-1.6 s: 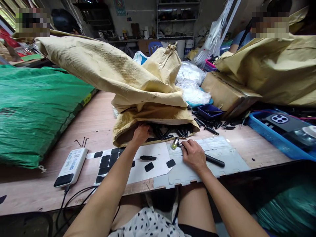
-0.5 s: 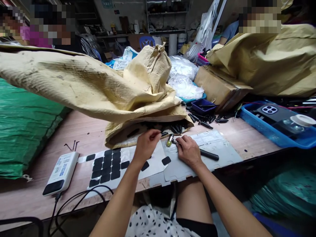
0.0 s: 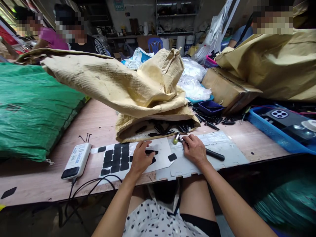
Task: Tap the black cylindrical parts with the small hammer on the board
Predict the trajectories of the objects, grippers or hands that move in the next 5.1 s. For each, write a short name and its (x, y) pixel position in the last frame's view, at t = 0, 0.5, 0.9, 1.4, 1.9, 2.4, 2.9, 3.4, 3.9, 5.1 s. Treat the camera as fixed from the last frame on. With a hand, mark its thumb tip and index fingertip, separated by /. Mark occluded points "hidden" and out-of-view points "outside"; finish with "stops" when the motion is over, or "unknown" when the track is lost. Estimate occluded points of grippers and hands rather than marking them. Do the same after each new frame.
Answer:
small hammer with yellow tip and black handle: (197, 147) (197, 148) (197, 150) (181, 168) (183, 169) (195, 153) stops
black cylindrical part: (151, 152) (158, 153) (162, 155) (160, 154) (161, 155) (163, 155) (167, 163) hidden hidden hidden
left hand: (152, 153)/(153, 143) (158, 157)/(158, 153) (160, 159)/(159, 155) (161, 160)/(160, 156) (161, 160)/(160, 155) (160, 160)/(159, 155) (163, 168)/(164, 165) (163, 197)/(163, 191) (155, 146)/(157, 144) (161, 158)/(160, 155)
right hand: (184, 142)/(183, 140) (184, 142)/(183, 140) (184, 142)/(181, 138) (170, 159)/(164, 154) (173, 159)/(168, 155) (183, 146)/(179, 143) (182, 146)/(180, 144) (182, 146)/(180, 143) (182, 146)/(180, 144) (182, 146)/(179, 142)

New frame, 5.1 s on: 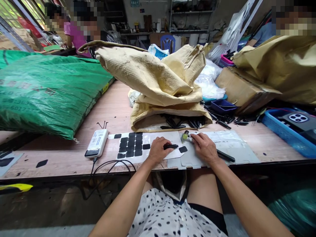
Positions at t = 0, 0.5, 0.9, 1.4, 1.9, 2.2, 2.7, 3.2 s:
small hammer with yellow tip and black handle: (207, 147) (194, 155) (197, 155) (210, 150) stops
right hand: (194, 139)/(190, 135) (183, 147)/(177, 141) (185, 147)/(180, 142) (197, 142)/(193, 139) (174, 149)/(174, 147) (173, 148)/(176, 150) (173, 150)/(177, 150) (195, 142)/(196, 140)

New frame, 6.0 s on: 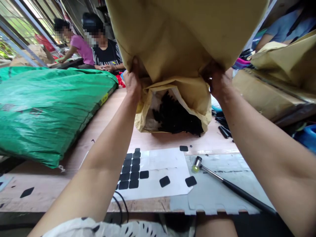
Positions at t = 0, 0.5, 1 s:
left hand: (131, 55)/(137, 61) (134, 56)/(135, 57) (129, 45)/(141, 58)

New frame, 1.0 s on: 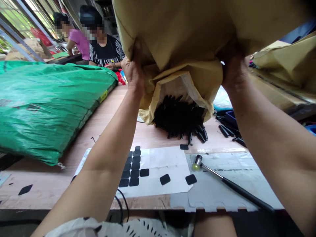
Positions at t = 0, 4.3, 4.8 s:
large yellow woven sack: (182, 46) (160, 96) (160, 96)
left hand: (130, 40)/(143, 54) (164, 159)/(165, 154) (142, 129)/(141, 125)

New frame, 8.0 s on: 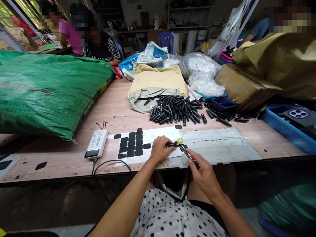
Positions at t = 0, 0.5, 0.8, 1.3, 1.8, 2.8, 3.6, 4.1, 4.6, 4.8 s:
small hammer with yellow tip and black handle: (194, 161) (193, 160) (196, 161) (211, 146) stops
black cylindrical part: (172, 145) (173, 145) (173, 145) (175, 146) (190, 154) hidden hidden hidden hidden hidden
black power bank cable: (108, 161) (108, 161) (108, 161) (108, 161) (108, 161) (108, 161) (105, 191) (99, 197) (75, 209) (75, 217)
left hand: (175, 148)/(173, 144) (175, 148)/(173, 144) (175, 148)/(173, 145) (175, 149)/(173, 146) (185, 158)/(185, 157) (176, 131)/(176, 131) (107, 193)/(105, 197) (96, 194)/(97, 193) (67, 180)/(68, 184) (68, 179)/(65, 180)
right hand: (191, 160)/(187, 149) (191, 160)/(185, 149) (194, 159)/(189, 148) (207, 142)/(203, 135) stops

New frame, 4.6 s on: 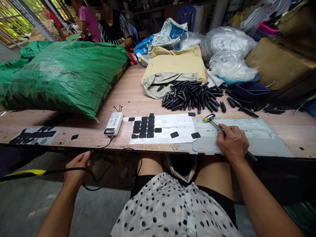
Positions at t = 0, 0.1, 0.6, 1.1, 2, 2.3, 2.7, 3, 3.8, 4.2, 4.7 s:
small hammer with yellow tip and black handle: (228, 136) (227, 135) (228, 136) (227, 136) (227, 136) (229, 135) (213, 149) (204, 148) (207, 150) (224, 137) (224, 137)
black cylindrical part: hidden hidden hidden hidden (177, 109) (187, 130) (187, 134) (185, 133) (186, 132) (187, 133) (202, 166)
black power bank cable: (99, 171) (99, 177) (107, 170) (120, 152) stops
left hand: (92, 149)/(93, 153) (93, 148)/(91, 149) (113, 153)/(94, 147) (126, 179)/(119, 177) (177, 111)/(176, 109) (185, 131)/(186, 130) (188, 138)/(186, 133) (188, 136)/(187, 131) (187, 135)/(186, 131) (186, 136)/(185, 133) (196, 168)/(198, 163)
right hand: (221, 132)/(221, 125) (221, 131)/(221, 125) (222, 131)/(222, 125) (221, 131)/(222, 126) (221, 131)/(221, 126) (222, 131)/(220, 126) (210, 147)/(207, 137) (203, 145)/(198, 134) (206, 146)/(201, 136) (219, 132)/(216, 127) (218, 132)/(217, 127)

